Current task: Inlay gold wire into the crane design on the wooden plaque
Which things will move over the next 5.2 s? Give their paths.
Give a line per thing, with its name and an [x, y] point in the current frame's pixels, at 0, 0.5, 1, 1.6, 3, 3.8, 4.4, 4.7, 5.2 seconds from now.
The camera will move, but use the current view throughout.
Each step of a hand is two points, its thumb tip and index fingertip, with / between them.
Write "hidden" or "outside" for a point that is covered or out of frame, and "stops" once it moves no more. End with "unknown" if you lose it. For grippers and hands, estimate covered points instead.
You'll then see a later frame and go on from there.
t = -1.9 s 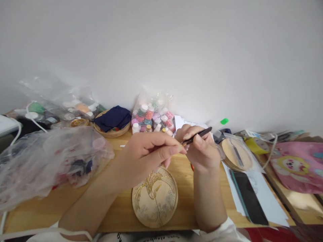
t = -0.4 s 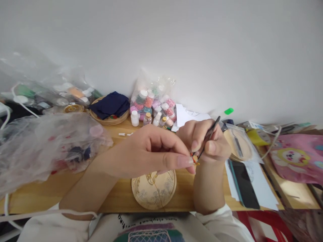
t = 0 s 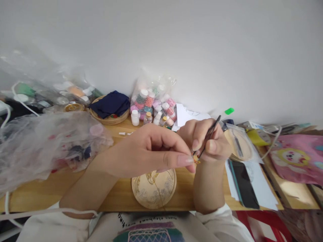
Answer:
black tweezers: [209, 134] [208, 128] [219, 126] [209, 125] [206, 123] [210, 127] [204, 121] [195, 128] [182, 145]
thin gold wire: [196, 159] [193, 147] [194, 139] [196, 137] [196, 140] [200, 153] [189, 128] [169, 146] [155, 159]
left hand: [195, 160]/[190, 176] [189, 147]/[189, 162] [191, 142]/[192, 153] [193, 139]/[194, 151] [189, 141]/[193, 155] [194, 152]/[200, 163] [183, 127]/[181, 135] [156, 144]/[151, 146] [152, 157]/[153, 161]
right hand: [209, 149]/[198, 153] [207, 136]/[195, 140] [223, 128]/[207, 130] [212, 128]/[198, 135] [208, 122]/[200, 134] [212, 123]/[206, 142] [200, 107]/[190, 120] [183, 123]/[185, 130] [172, 144]/[173, 150]

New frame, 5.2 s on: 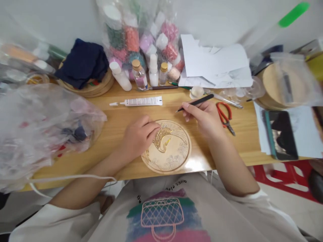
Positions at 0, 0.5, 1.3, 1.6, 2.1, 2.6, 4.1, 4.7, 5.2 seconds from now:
black tweezers: [197, 102] [195, 106] [190, 121] [183, 125] stops
right hand: [179, 103]/[183, 111] [176, 108]/[180, 115] [174, 120]/[174, 122] [169, 124]/[168, 124] stops

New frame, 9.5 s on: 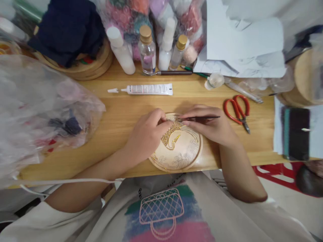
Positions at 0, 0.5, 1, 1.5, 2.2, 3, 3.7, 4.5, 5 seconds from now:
black tweezers: [200, 118] [199, 117] [199, 117] [199, 118] [199, 118] [202, 116] [201, 110] [205, 113] [205, 113]
red-handled scissors: [238, 113] [238, 113] [238, 113] [238, 113] [238, 113] [238, 113] [238, 113] [239, 108] [264, 95]
right hand: [182, 123]/[178, 119] [181, 122]/[177, 119] [181, 122]/[177, 119] [181, 122]/[177, 119] [181, 122]/[177, 119] [182, 120]/[179, 116] [202, 109]/[188, 102] [232, 108]/[234, 110] [252, 101]/[257, 101]

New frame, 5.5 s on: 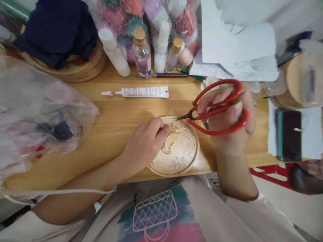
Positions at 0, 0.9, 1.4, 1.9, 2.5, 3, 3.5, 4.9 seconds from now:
red-handled scissors: [212, 111] [200, 115] [195, 119] [195, 120] [192, 120] [198, 123] [209, 137] [150, 93]
thin gold wire: [171, 126] [170, 126] [170, 125] [170, 125] [170, 126] [170, 126] [173, 131] [158, 111]
left hand: [167, 129]/[165, 133] [166, 128]/[164, 131] [168, 129]/[164, 133] [166, 128]/[164, 132] [166, 128]/[166, 131] [164, 127]/[166, 130] [171, 133]/[170, 136] [154, 112]/[157, 116]
right hand: [233, 100]/[217, 109] [208, 114]/[202, 117] [203, 120]/[198, 120] [202, 123]/[197, 119] [195, 122]/[189, 122] [204, 127]/[198, 128] [214, 147]/[205, 150] [150, 90]/[160, 97]

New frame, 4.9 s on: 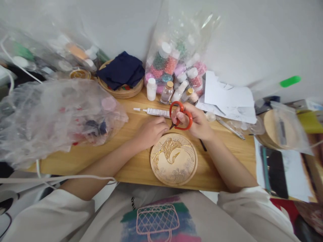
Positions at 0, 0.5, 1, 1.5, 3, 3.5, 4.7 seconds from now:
red-handled scissors: [179, 118] [184, 119] [186, 119] [181, 119] [266, 113] hidden hidden
thin gold wire: [169, 128] hidden hidden hidden [195, 125] [240, 122] [209, 125]
left hand: [166, 128]/[167, 132] [174, 131]/[168, 131] [178, 124]/[174, 128] [177, 123]/[174, 128] [192, 124]/[193, 128] [239, 142]/[243, 165] [217, 135]/[219, 157]
right hand: [176, 115]/[177, 119] [179, 119]/[179, 124] [179, 119]/[180, 123] [176, 117]/[176, 124] [289, 101]/[255, 115] unknown

